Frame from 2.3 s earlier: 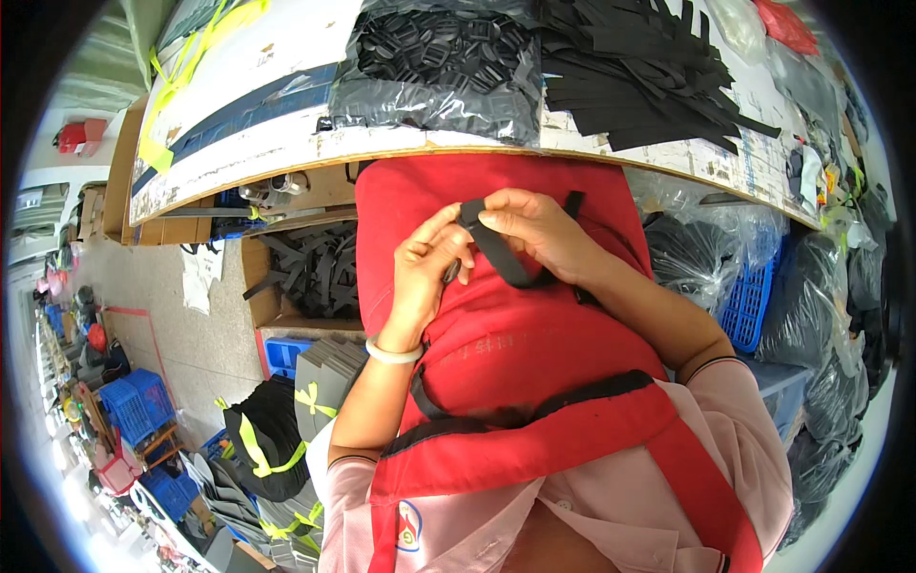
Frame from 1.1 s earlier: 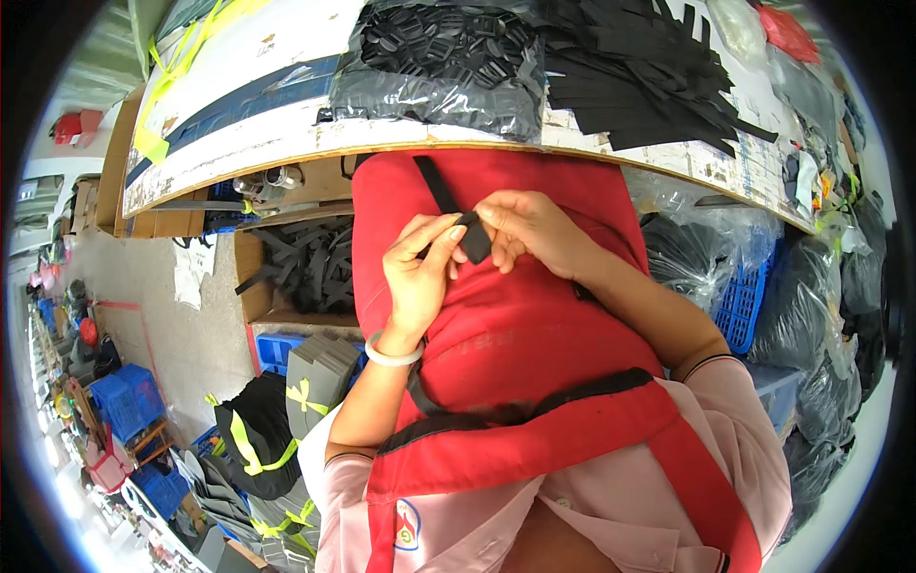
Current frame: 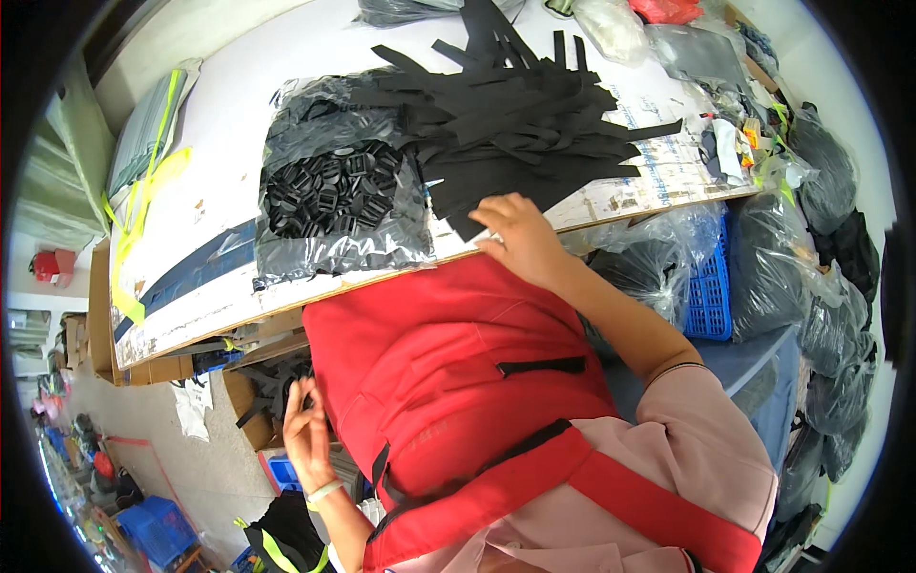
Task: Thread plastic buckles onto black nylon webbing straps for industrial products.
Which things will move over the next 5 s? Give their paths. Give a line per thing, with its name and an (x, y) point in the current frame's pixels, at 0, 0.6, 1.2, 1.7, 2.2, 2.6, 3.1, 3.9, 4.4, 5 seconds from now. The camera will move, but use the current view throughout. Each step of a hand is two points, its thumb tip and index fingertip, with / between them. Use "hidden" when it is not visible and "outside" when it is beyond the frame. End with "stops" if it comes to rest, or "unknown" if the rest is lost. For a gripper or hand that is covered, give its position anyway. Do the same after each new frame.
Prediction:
black plastic buckle: hidden (389, 351) (394, 328) (389, 326) (379, 327) (384, 322) (382, 337) (389, 341) (262, 435) hidden
black webbing strap: hidden (462, 241) (463, 248) (456, 362) (456, 363) (457, 359) (451, 367) (405, 354) (272, 435) hidden
left hand: (310, 413)/(299, 384) (392, 354)/(399, 345) (387, 331)/(400, 326) (396, 339)/(401, 325) (389, 339)/(383, 323) (392, 342)/(388, 328) (366, 334)/(381, 334) (386, 348)/(383, 335) (261, 438)/(253, 429) (328, 226)/(303, 202)
right hand: (487, 243)/(480, 218) (460, 252)/(454, 238) (458, 237)/(459, 225) (406, 329)/(408, 347) (394, 318)/(392, 333) (398, 315)/(391, 321) (401, 335)/(397, 330) (399, 328)/(407, 337) (394, 318)/(398, 324) (408, 348)/(411, 350)

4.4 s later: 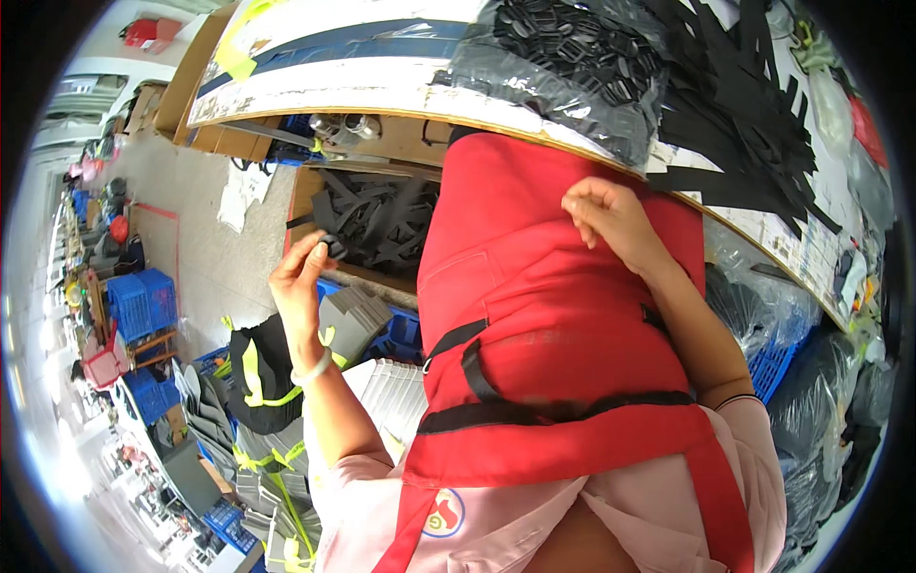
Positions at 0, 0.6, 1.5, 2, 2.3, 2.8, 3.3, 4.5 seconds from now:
handful of black plastic buckles: hidden hidden (524, 29) (544, 204) (550, 234) (535, 217) (551, 258) (535, 233)
black plastic buckle: hidden hidden hidden (583, 186) (574, 194) (576, 212) (589, 240) (574, 228)
black webbing strap: hidden hidden hidden hidden (702, 184) (724, 203) (610, 229) (598, 202)
left hand: (329, 247)/(323, 234) (556, 74)/(538, 37) (541, 8)/(540, 6) (560, 172)/(576, 175) (565, 200)/(574, 205) (570, 219)/(570, 217) (578, 243)/(584, 236) (569, 231)/(572, 222)
right hand: (571, 200)/(567, 207) (550, 237)/(550, 240) (555, 228)/(552, 228) (599, 188)/(591, 198) (588, 211)/(582, 217) (649, 210)/(651, 199) (601, 216)/(599, 216) (610, 200)/(611, 209)

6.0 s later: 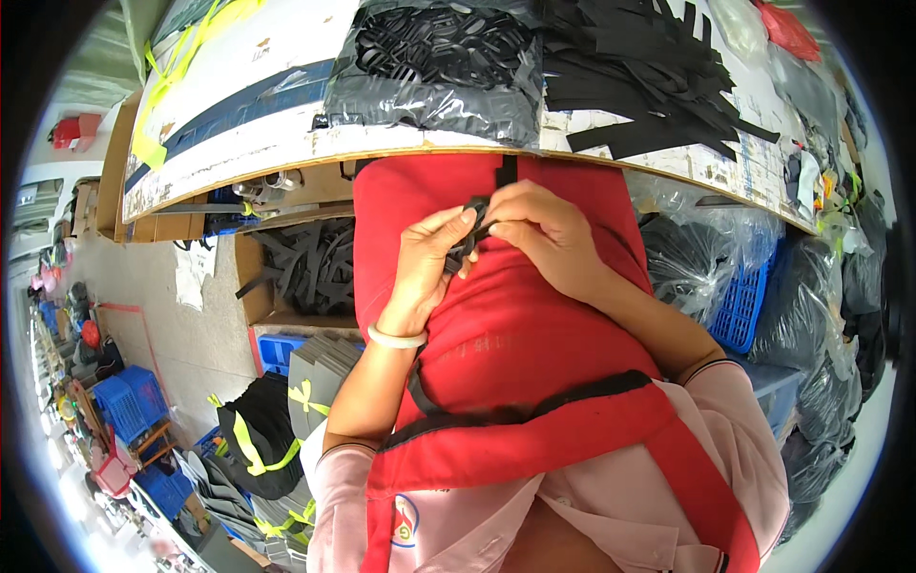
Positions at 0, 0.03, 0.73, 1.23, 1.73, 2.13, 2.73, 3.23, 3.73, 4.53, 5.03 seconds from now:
handful of black plastic buckles: (455, 259) (454, 258) (436, 244) (443, 254) (442, 251) (441, 248) (442, 256) (440, 279) (433, 263) (416, 252) (430, 263)
black plastic buckle: (474, 213) (474, 210) (478, 221) (488, 247) hidden hidden hidden hidden hidden hidden hidden
black webbing strap: (510, 169) (510, 169) (510, 169) (510, 169) (510, 169) (442, 182) (423, 187) (423, 200) (449, 241) (459, 238) (442, 189)
black plastic buckle: hidden hidden hidden hidden hidden hidden hidden (451, 241) (440, 208) (444, 209) (444, 222)
left hand: (464, 216)/(477, 214) (464, 215)/(475, 211) (472, 228)/(474, 216) (482, 248)/(485, 236) (437, 234)/(443, 219) (463, 233)/(466, 223) (431, 222)/(444, 208) (436, 238)/(465, 247) (423, 218)/(444, 225) (440, 227)/(438, 209) (430, 225)/(440, 214)
right hand: (493, 223)/(491, 217) (495, 223)/(493, 218) (496, 216)/(496, 229) (496, 227)/(497, 241) (287, 279)/(274, 262) (460, 209)/(457, 213) (453, 236)/(461, 241) (466, 234)/(460, 233) (463, 227)/(463, 238) (468, 202)/(456, 213) (457, 223)/(454, 224)

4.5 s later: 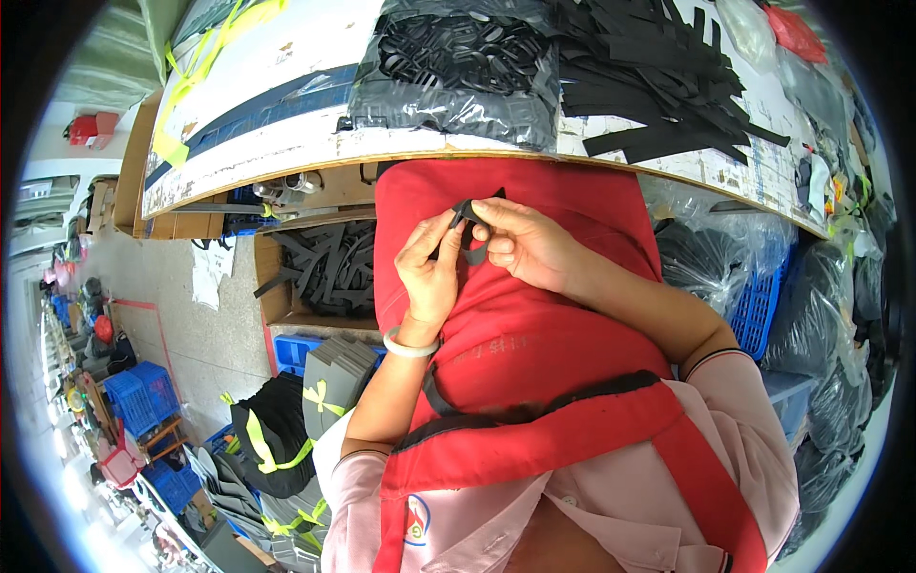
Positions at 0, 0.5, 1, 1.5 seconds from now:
handful of black plastic buckles: (437, 252) (449, 264) (454, 261) (350, 321)
black webbing strap: (479, 236) (464, 190) (461, 192) (429, 260)
black plastic buckle: (464, 211) (463, 223) (465, 222) (360, 288)
left hand: (460, 228)/(458, 211) (451, 226)/(460, 217) (456, 228)/(460, 218) (346, 288)/(349, 275)
right hand: (488, 204)/(475, 215) (477, 224)/(473, 225) (476, 226)/(490, 238) (476, 200)/(473, 211)

